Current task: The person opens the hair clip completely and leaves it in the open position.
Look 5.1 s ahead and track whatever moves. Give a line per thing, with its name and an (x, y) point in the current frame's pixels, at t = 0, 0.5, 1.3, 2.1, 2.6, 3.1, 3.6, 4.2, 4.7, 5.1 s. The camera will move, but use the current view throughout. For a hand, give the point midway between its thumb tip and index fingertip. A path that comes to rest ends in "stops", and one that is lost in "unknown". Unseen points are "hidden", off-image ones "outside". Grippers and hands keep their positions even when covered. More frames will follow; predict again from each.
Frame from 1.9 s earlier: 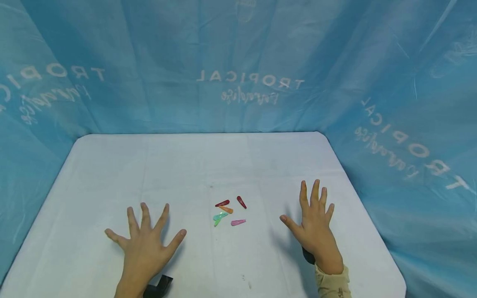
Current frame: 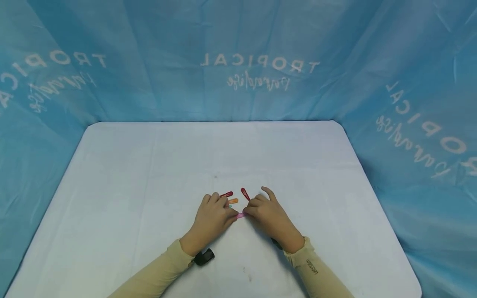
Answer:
pink hair clip: (241, 215) (238, 214) (233, 213) (231, 208) (230, 206) stops
left hand: (237, 216) (232, 215) (227, 215) (224, 207) stops
right hand: (248, 214) (248, 215) (240, 214) (239, 210) (238, 206) stops

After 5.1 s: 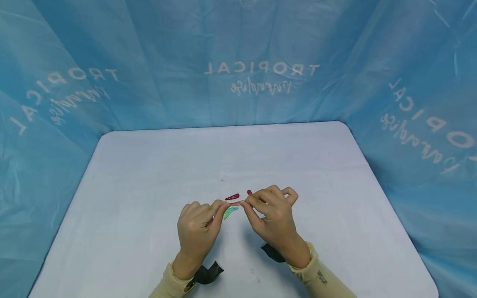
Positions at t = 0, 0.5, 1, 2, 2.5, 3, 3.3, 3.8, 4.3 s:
pink hair clip: (235, 203) (234, 202) (232, 200) (192, 207) stops
left hand: (228, 204) (226, 204) (222, 203) (187, 212) (229, 194) (250, 192) stops
right hand: (242, 202) (241, 203) (241, 202) (258, 198) (257, 200) (257, 202) (257, 202) (259, 201) (259, 197)

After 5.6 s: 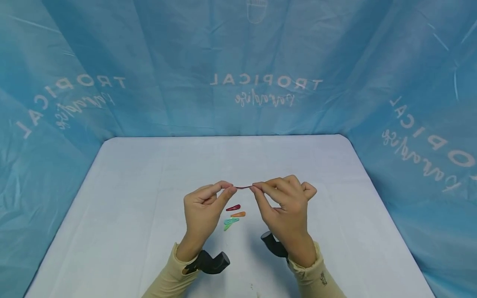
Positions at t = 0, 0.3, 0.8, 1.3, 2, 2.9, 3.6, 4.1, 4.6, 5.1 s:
dark red hair clip: (243, 187) (245, 188) (243, 189) (243, 189) (243, 188) (232, 186) (204, 209) (202, 218) stops
left hand: (235, 189) (237, 191) (235, 191) (235, 191) (235, 191) (226, 192) (201, 211) (198, 221) (198, 220) (228, 218)
right hand: (254, 186) (255, 186) (253, 187) (253, 187) (252, 188) (240, 189) (213, 209) (211, 218) (221, 213) (242, 212)

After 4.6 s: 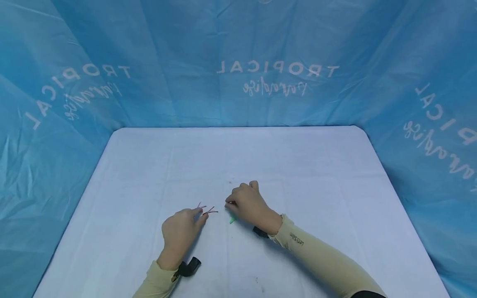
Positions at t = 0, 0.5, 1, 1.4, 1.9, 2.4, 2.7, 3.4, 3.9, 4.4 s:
orange hair clip: (245, 209) (245, 209) (249, 208) (249, 209) (250, 208) (250, 197) (255, 193) (243, 198) (245, 192) (234, 187)
left hand: (204, 213) (234, 212) (247, 209) (247, 211) (246, 209) (240, 195) (237, 181) (243, 189) (242, 189) (236, 188)
right hand: (227, 206) (248, 206) (250, 209) (249, 211) (250, 209) (254, 197) (265, 192) (265, 194) (261, 189) (256, 187)

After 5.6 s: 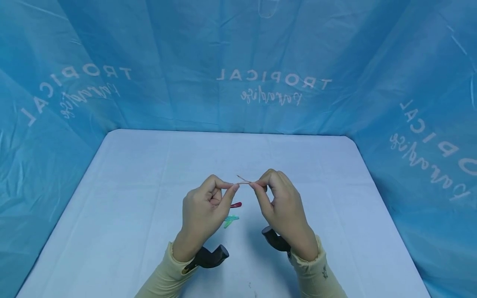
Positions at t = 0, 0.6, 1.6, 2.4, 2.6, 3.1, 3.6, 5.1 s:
orange hair clip: (245, 182) (210, 213) hidden hidden hidden hidden hidden hidden
teal hair clip: (232, 219) (232, 219) (231, 219) (232, 212) (235, 199) (251, 187) stops
left hand: (235, 189) (206, 216) (226, 219) (229, 214) (233, 202) (244, 187) stops
right hand: (255, 186) (232, 213) (238, 221) (240, 211) (244, 199) (262, 190) (258, 189) (257, 190)

